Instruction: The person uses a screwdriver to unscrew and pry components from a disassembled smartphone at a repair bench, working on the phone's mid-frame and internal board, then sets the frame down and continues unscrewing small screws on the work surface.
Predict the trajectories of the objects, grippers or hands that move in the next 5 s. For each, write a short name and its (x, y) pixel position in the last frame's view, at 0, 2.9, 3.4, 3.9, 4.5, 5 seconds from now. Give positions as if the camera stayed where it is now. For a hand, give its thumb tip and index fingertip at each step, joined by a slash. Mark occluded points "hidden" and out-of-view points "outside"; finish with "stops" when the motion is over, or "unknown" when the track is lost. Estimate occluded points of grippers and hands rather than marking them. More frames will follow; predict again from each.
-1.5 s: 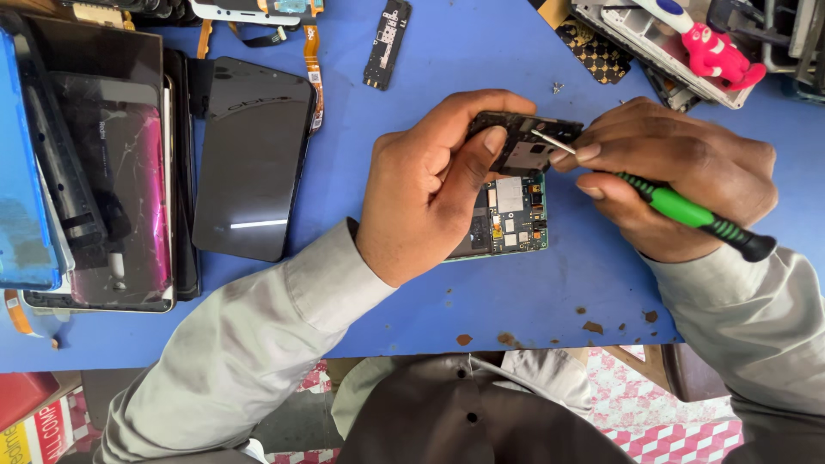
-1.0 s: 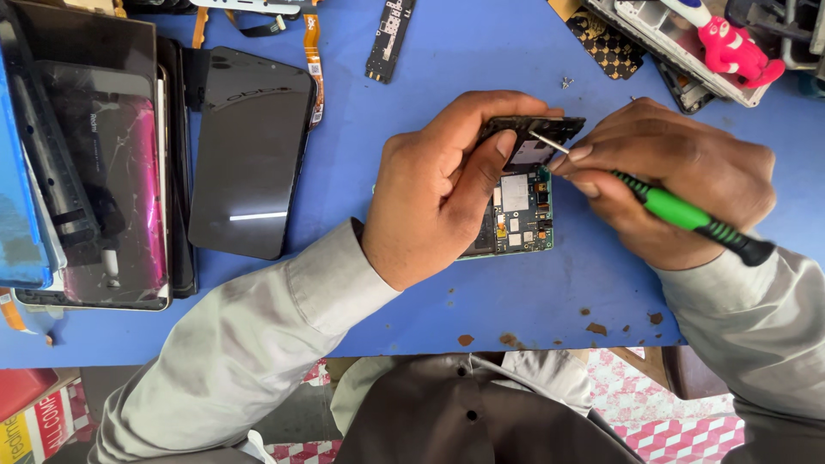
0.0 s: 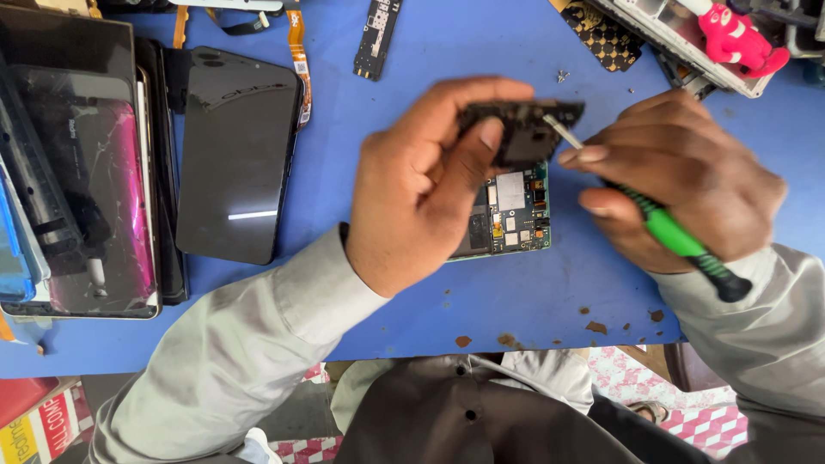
black phone mid-frame cover: (521, 133) hidden hidden hidden (491, 80) (495, 80)

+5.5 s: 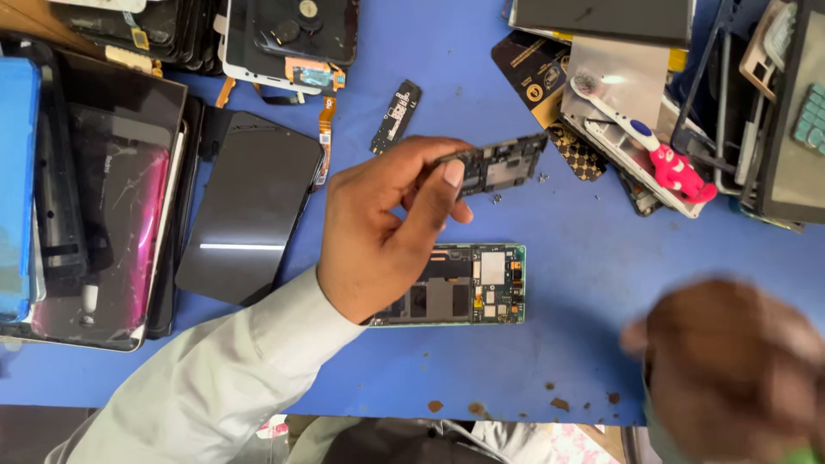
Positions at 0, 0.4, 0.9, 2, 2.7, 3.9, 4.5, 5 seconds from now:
black phone mid-frame cover: (495, 166) (483, 153) (476, 146) (482, 155) (516, 207) (532, 201) (532, 202) (528, 192)
green and black screwdriver: hidden (693, 202) (715, 180) (590, 186) (587, 173) stops
left hand: (456, 170)/(471, 157) (449, 155)/(462, 142) (447, 144)/(461, 137) (454, 156)/(465, 146) (488, 205)/(512, 174) (496, 243)/(506, 150) (494, 243)/(503, 157) (486, 227)/(494, 149)
right hand: (695, 366)/(652, 322) (641, 189)/(689, 139) (676, 241)/(736, 72) (565, 175)/(575, 153) (509, 246)/(558, 163) (522, 229)/(586, 168) (518, 229)/(579, 162) (523, 225)/(596, 160)

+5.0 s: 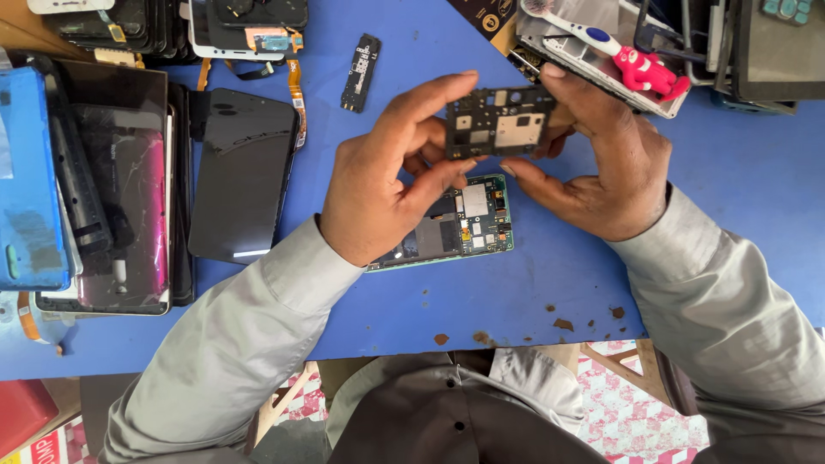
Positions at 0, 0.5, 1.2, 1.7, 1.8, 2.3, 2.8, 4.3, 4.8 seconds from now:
black phone mid-frame cover: (499, 121) (492, 110) (493, 113) (493, 112) (493, 113) (503, 122) (503, 124) (429, 93) (427, 96)
green and black screwdriver: (528, 67) (528, 67) (528, 67) (528, 67) (528, 67) (528, 67) (528, 67) (556, 98) (559, 98)
left hand: (467, 165)/(455, 81) (462, 151)/(447, 77) (462, 157)/(452, 73) (469, 158)/(447, 60) (474, 159)/(449, 57) (492, 174)/(467, 64) (498, 180)/(480, 68) (397, 96)/(419, 30) (394, 95)/(419, 29)
right hand: (506, 159)/(554, 72) (519, 139)/(558, 72) (517, 143)/(551, 71) (517, 146)/(551, 72) (518, 148)/(553, 76) (517, 168)/(570, 89) (516, 173)/(559, 99) (562, 91)/(567, 77) (559, 106)/(569, 83)

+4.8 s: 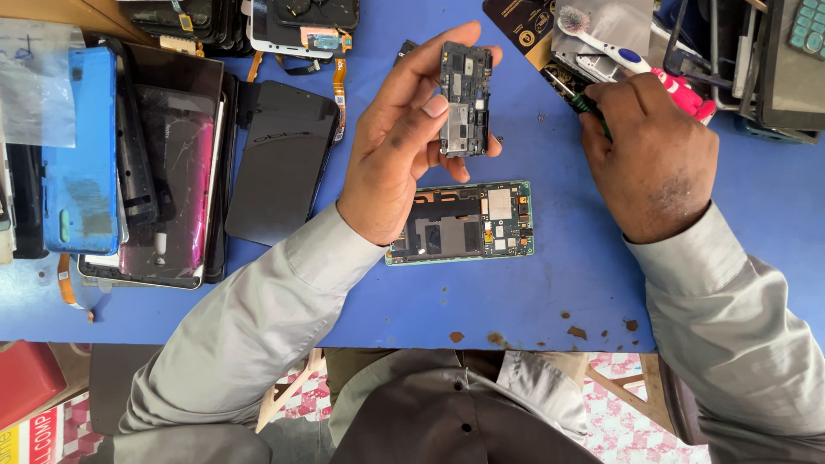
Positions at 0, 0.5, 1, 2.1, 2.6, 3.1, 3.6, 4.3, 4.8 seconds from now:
black phone mid-frame cover: (464, 99) (450, 95) (395, 54) (420, 62) (422, 64) (422, 66) (428, 69) (460, 102) (456, 95)
green and black screwdriver: (590, 110) (612, 116) hidden (539, 183) (547, 176) (546, 177) (568, 170) (591, 145) (579, 136)
left hand: (436, 95)/(461, 38) (422, 88)/(450, 36) (353, 49)/(387, 24) (384, 47)/(416, 18) (389, 54)/(419, 28) (392, 53)/(419, 30) (401, 57)/(427, 33) (439, 82)/(466, 57) (439, 75)/(460, 52)
right hand: (584, 121)/(596, 99) (611, 111)/(612, 87) (568, 142)/(532, 110) (526, 164)/(538, 148) (531, 162)/(544, 147) (531, 162)/(538, 148) (553, 151)/(563, 144) (563, 133)/(584, 122) (558, 125)/(569, 129)

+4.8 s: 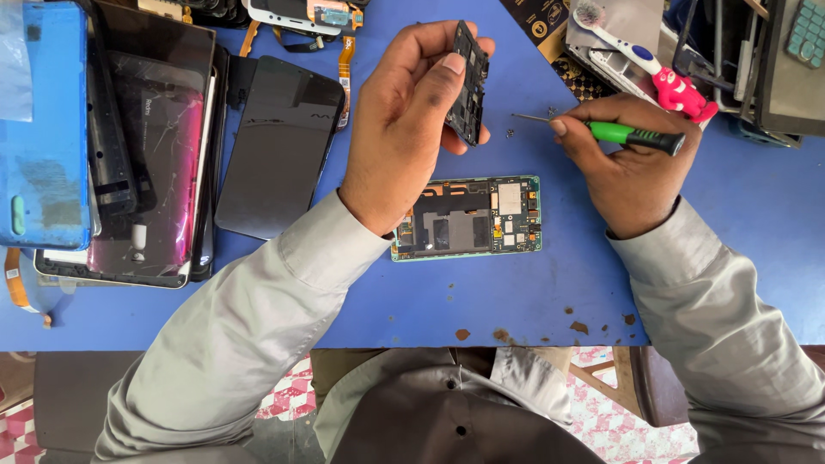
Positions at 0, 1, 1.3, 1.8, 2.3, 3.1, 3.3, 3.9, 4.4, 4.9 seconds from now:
black phone mid-frame cover: (467, 84) (472, 88) (484, 116) (472, 133) (469, 130) (465, 125) stops
green and black screwdriver: (603, 130) (600, 136) (636, 126) (642, 133) (636, 140) (673, 112) (670, 111) (654, 126) stops
left hand: (452, 61)/(473, 39) (470, 76)/(479, 47) (493, 121)/(489, 103) (473, 116)/(453, 110) (522, 166)/(529, 138) (511, 165)/(504, 155) (504, 171)/(495, 162) (494, 147)/(494, 127) (485, 151)/(501, 138) (494, 147)/(524, 122)
right hand: (560, 120)/(570, 125) (558, 122)/(569, 117) (604, 108)/(603, 111) (622, 118)/(601, 142) (607, 125)/(589, 150) (641, 93)/(632, 108) (639, 93)/(626, 107) (615, 109)/(617, 114) (620, 108)/(619, 114) (620, 110)/(609, 114)

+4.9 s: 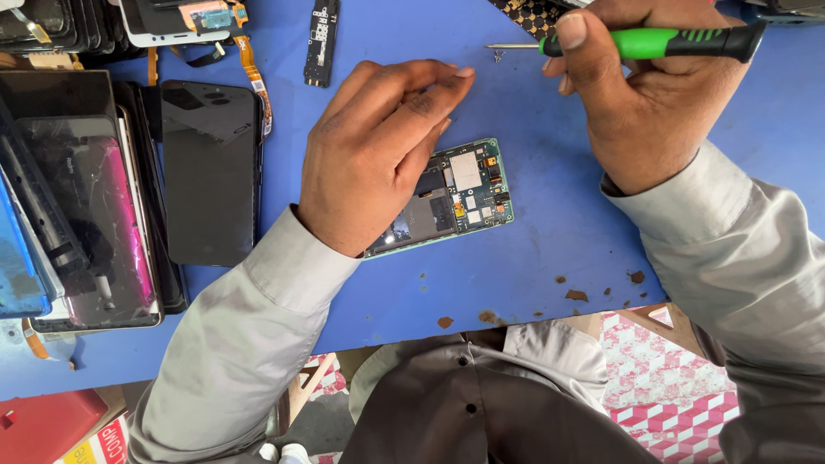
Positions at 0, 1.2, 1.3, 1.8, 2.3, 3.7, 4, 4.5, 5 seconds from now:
green and black screwdriver: (633, 43) (591, 79) (593, 78) (601, 79) (603, 80) (572, 57) (576, 57) hidden hidden
left hand: (444, 116)/(463, 83) (414, 109)/(391, 84) (407, 99)/(387, 76) (404, 88)/(389, 70) (405, 88)/(392, 73) (402, 95)/(394, 75) (399, 99)/(397, 87) (404, 93)/(392, 87) (409, 97)/(398, 93)
right hand: (584, 36)/(576, 43) (520, 101)/(527, 98) (523, 100)/(531, 99) (530, 102)/(540, 102) (529, 104)/(541, 103) (539, 98)/(554, 92) (570, 79)/(576, 79) outside/(668, 8) outside

